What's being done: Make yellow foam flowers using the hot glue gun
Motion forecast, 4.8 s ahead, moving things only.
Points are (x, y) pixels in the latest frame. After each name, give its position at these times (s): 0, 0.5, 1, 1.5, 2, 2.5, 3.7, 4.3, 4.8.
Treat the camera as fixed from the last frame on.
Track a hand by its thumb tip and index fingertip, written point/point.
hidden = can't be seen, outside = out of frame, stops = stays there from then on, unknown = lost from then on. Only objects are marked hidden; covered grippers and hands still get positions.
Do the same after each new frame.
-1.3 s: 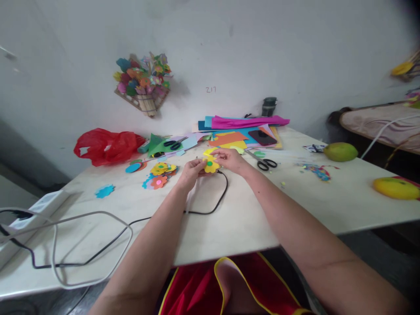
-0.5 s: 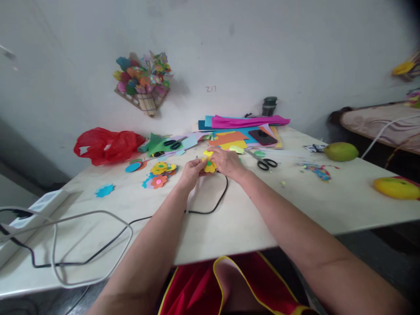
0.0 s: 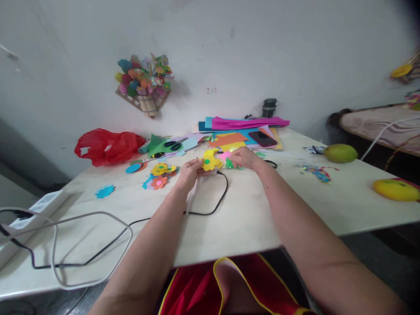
left hand: (205, 160)/(206, 163) (209, 162)/(205, 164) (211, 162)/(205, 165) (210, 161)/(205, 164) (211, 161)/(207, 165) (217, 169)/(213, 169) (209, 159)/(208, 167) stops

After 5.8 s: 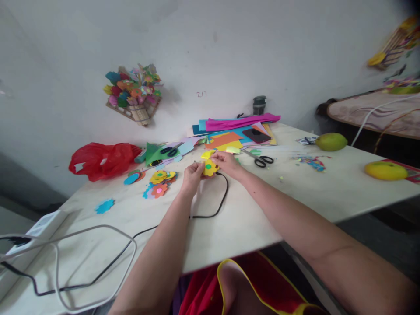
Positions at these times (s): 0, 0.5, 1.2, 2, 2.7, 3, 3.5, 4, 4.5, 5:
right hand: (211, 160)/(210, 161) (211, 163)/(206, 165) (212, 163)/(208, 166) (215, 160)/(214, 163) (227, 166)/(230, 166) (215, 158)/(217, 162) (209, 163)/(214, 166) (209, 161)/(214, 165) (205, 166)/(214, 168) (207, 163)/(213, 167)

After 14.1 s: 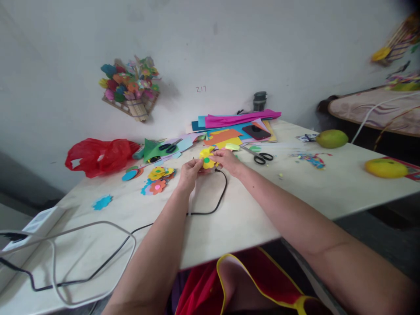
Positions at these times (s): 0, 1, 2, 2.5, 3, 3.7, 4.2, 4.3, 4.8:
left hand: (205, 159)/(205, 164) (209, 160)/(207, 165) (206, 159)/(206, 165) (208, 161)/(206, 167) (205, 159)/(203, 166) (195, 155)/(201, 163) (204, 164)/(202, 167) stops

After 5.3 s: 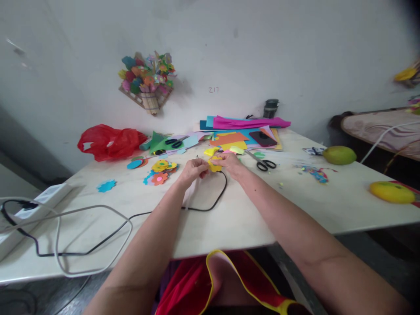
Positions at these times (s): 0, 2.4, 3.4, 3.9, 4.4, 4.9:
green foam flower: (228, 163) (228, 163) (228, 163) (228, 163) (226, 163) (203, 150)
left hand: (210, 166)/(209, 169) (195, 147)/(192, 152) (198, 160)/(197, 164) (210, 172)/(213, 167) (209, 172)/(213, 165) (200, 155)/(200, 153)
right hand: (210, 161)/(213, 162) (218, 154)/(224, 157) (220, 160)/(218, 159) (230, 152)/(235, 154) (233, 171)/(234, 164) (211, 158)/(210, 145)

